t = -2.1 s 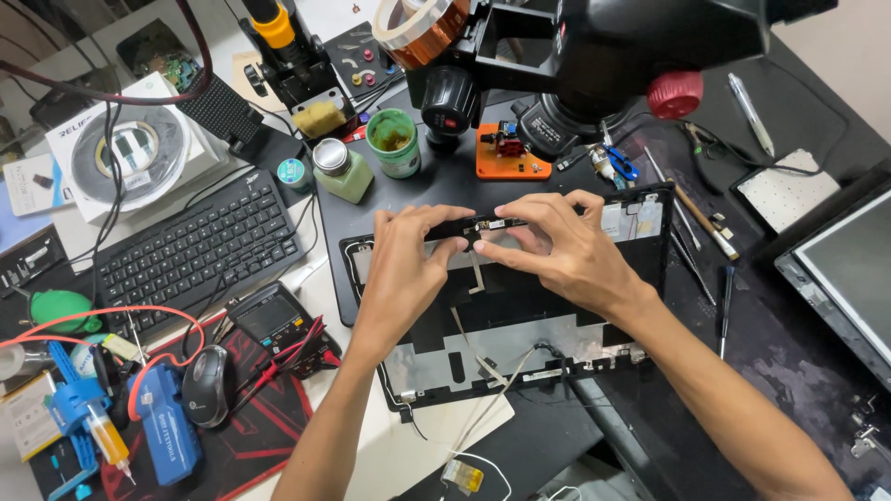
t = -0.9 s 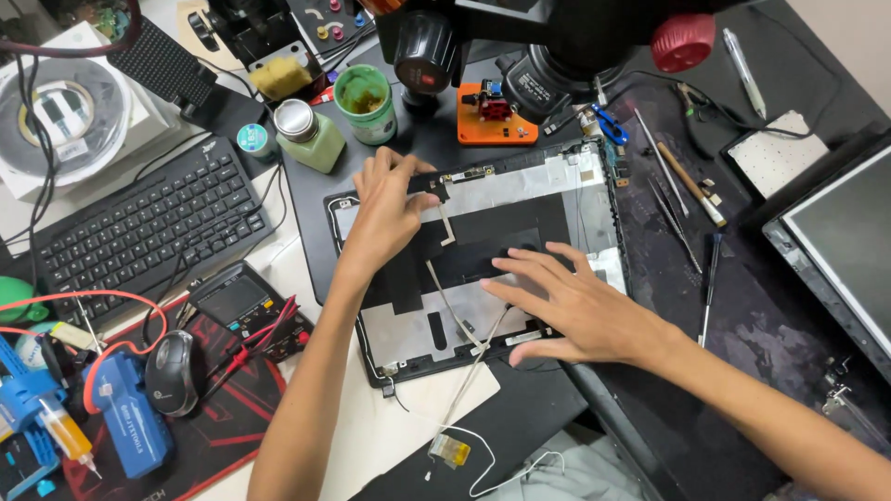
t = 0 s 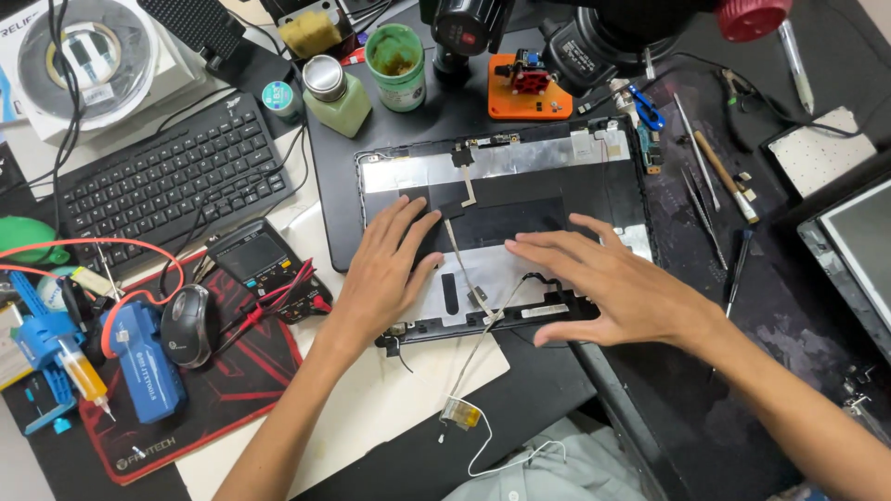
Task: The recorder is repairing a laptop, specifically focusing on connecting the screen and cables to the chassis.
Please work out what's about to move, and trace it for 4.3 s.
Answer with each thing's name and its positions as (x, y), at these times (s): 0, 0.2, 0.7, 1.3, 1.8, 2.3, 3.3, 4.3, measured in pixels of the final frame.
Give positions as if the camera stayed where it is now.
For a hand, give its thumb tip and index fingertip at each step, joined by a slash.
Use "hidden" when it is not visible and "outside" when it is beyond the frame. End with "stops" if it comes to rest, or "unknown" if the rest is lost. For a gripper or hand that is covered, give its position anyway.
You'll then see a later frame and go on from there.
gray display cable with yellow connector: (461, 413) (461, 413) (465, 405) (463, 400) (463, 395) (463, 395) (462, 396) (606, 226)
right hand: (538, 338)/(512, 247) (483, 303)/(467, 256) (454, 271)/(451, 246) (483, 232)/(467, 202) (496, 237)/(465, 200) (488, 248)/(461, 211) (498, 333)/(491, 321) (539, 252)/(533, 249)

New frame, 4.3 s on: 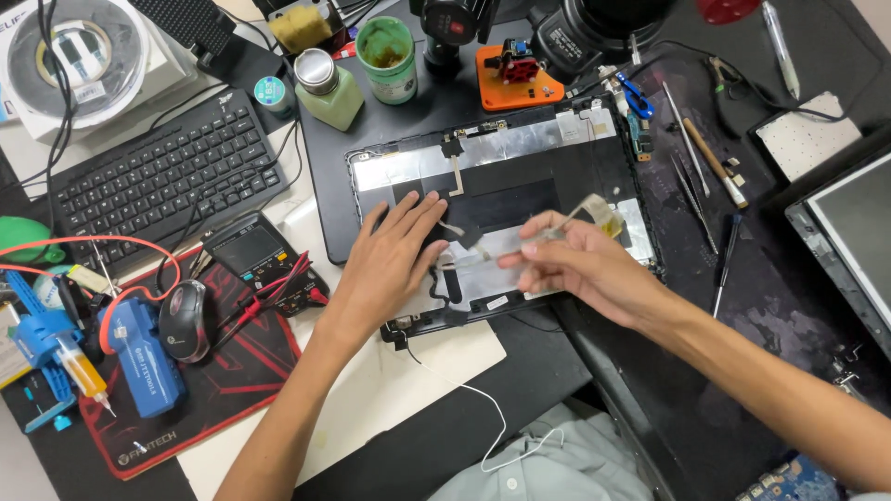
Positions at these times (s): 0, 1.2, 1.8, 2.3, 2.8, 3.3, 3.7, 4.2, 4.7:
gray display cable with yellow connector: (601, 216) (566, 259) (560, 260) (543, 249) (547, 248) (550, 242) stops
left hand: (441, 245)/(442, 203) (444, 247)/(439, 201) (433, 248)/(438, 201) (438, 255)/(439, 206) (436, 250)/(438, 207) (448, 260)/(434, 219) (449, 260)/(433, 215) (402, 282)/(439, 244) (394, 283)/(435, 256)
right hand: (535, 243)/(529, 241) (469, 322)/(462, 296) (474, 319)/(458, 285) (478, 314)/(460, 298) (487, 322)/(463, 306) (485, 319)/(465, 305) (481, 322)/(460, 289) (489, 308)/(459, 279) (483, 312)/(456, 277)

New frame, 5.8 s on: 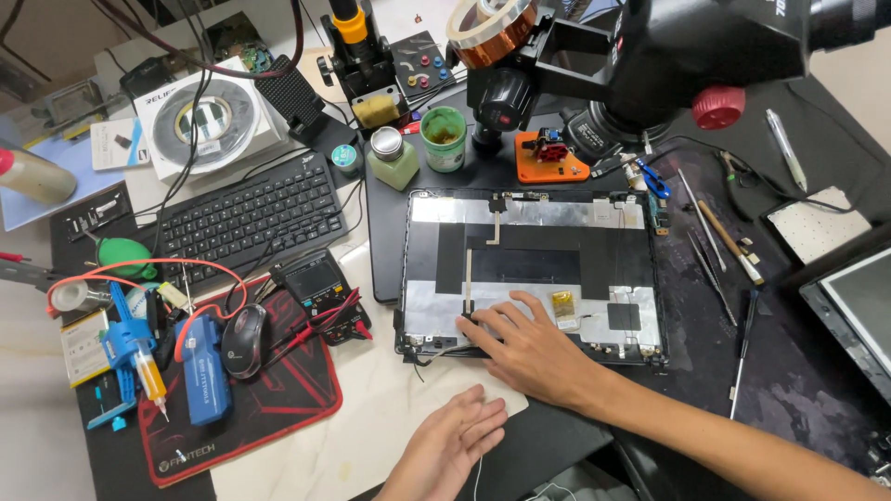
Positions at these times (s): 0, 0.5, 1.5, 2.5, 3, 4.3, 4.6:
black laptop lid with silver foil lining: (529, 276) (526, 280) (529, 286) (524, 325) (532, 345) (534, 319) (526, 317)
gray display cable with yellow connector: (564, 306) (561, 315) (561, 315) (561, 315) (561, 315) hidden (488, 259)
left hand: (470, 404)/(484, 393) (461, 379)/(469, 364) (449, 378)/(460, 366) (411, 374)/(422, 349) (415, 311)/(427, 283) (570, 238)/(580, 217) (564, 247)/(577, 222)
right hand: (489, 365)/(462, 320) (543, 266)/(537, 227) (550, 221)/(558, 198) (569, 246)/(588, 243) (625, 319)/(614, 298) (567, 406)/(529, 419) (555, 405)/(520, 418)

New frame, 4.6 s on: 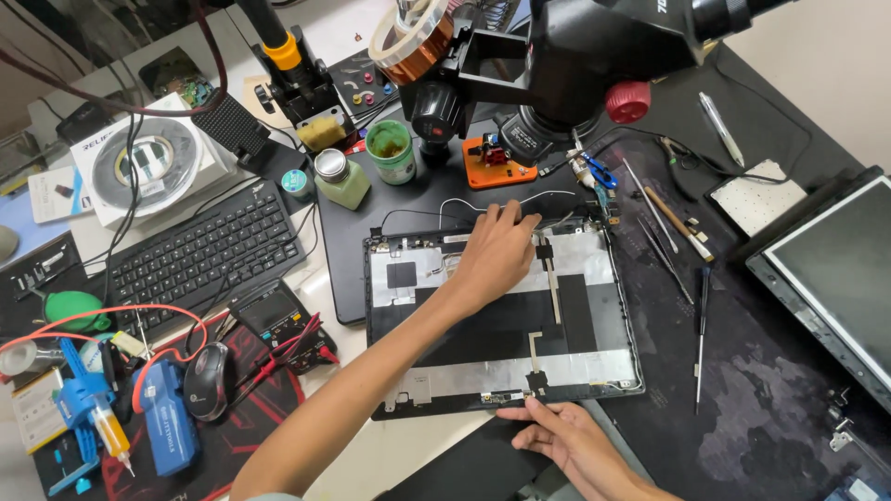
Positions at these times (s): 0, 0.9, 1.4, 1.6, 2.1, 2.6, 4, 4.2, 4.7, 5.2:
gray display cable with yellow connector: (452, 264) hidden hidden (453, 245) (429, 242) hidden hidden (463, 280) stops
left hand: (526, 244)/(536, 219) (530, 246)/(538, 221) (486, 264)/(489, 227) (455, 271)/(450, 248) (448, 269)/(440, 251) (448, 263)/(443, 255) (492, 243)/(506, 226) (495, 242)/(506, 225) (497, 241)/(498, 232) (492, 238)/(496, 227)
right hand: (534, 399)/(504, 416) (579, 360)/(560, 359) (560, 241)/(556, 230) (531, 250)/(529, 239) (511, 247)/(513, 241) (520, 262)/(502, 245) (566, 257)/(542, 234) (568, 259)/(540, 235) (568, 258)/(539, 231) (551, 157)/(551, 136)

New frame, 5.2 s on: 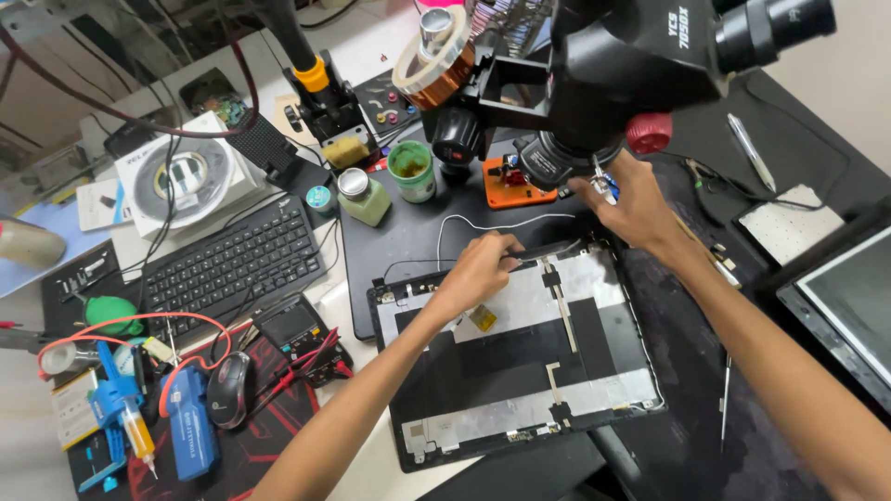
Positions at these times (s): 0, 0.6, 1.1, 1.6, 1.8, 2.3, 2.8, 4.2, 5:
black laptop lid with silver foil lining: (518, 351) (510, 348) (510, 345) (507, 344) (507, 345) (508, 342) (503, 339) (563, 292) (564, 288)
gray display cable with yellow connector: (482, 319) (475, 313) (474, 314) (475, 315) (476, 314) (479, 311) (475, 310) (529, 299) (529, 299)
orange circuit board holder: (518, 184) (507, 179) (515, 187) (551, 188) (575, 182) (618, 162) (621, 159) (634, 154) (634, 154)
laptop LCD screen panel: (855, 306) (855, 306) (855, 306) (855, 306) (855, 306) (855, 306) (855, 306) (855, 306) outside
left hand: (512, 262)/(517, 250) (510, 261)/(515, 252) (510, 263)/(513, 252) (509, 261)/(513, 250) (511, 261)/(515, 250) (513, 261)/(515, 249) (507, 258)/(510, 248) (487, 271)/(473, 240) (804, 399)/(832, 357)
right hand: (575, 184)/(575, 162) (539, 216)/(521, 149) (550, 220)/(530, 176) (562, 212)/(567, 160) (584, 206)/(601, 152) (614, 172)/(634, 130) (624, 175)/(641, 139) (646, 319)/(660, 286) outside

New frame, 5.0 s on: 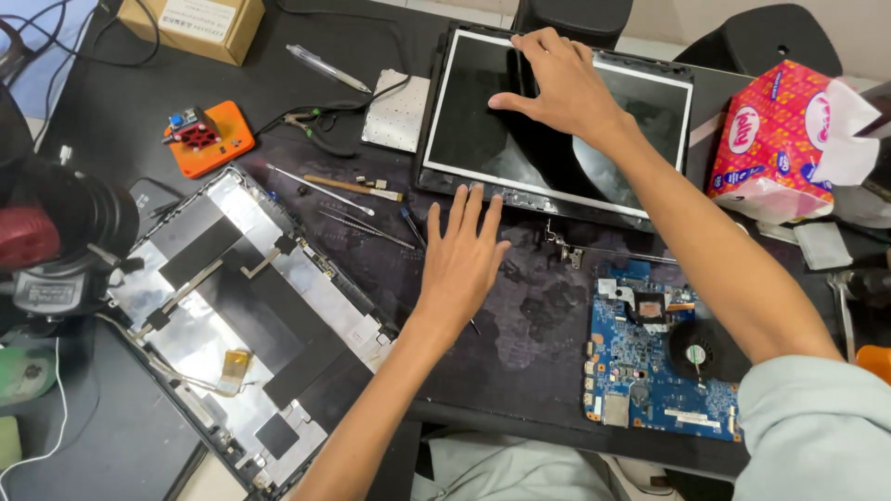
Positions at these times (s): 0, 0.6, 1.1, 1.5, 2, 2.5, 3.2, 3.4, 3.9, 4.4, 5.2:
laptop LCD screen panel: (560, 128) (577, 128) (545, 123) (485, 257) (336, 458) outside outside outside outside outside outside
black stereo microscope: (42, 223) (42, 223) (42, 223) (42, 223) (42, 223) (42, 223) (42, 223) outside outside outside outside
left hand: (505, 244)/(494, 199) (512, 240)/(498, 190) (526, 231)/(506, 194) (393, 277)/(415, 277) (245, 462)/(262, 485) outside outside/(159, 497) outside/(158, 497) outside outside outside/(177, 495)
right hand: (496, 103)/(517, 40) (511, 57)/(528, 45) (497, 19)/(507, 40) (443, 85)/(449, 104) (375, 227)/(386, 229) (345, 348)/(320, 312) (153, 313)/(123, 235) (137, 338)/(82, 230) (125, 308)/(86, 190) (123, 277)/(79, 171) (200, 401)/(137, 374)

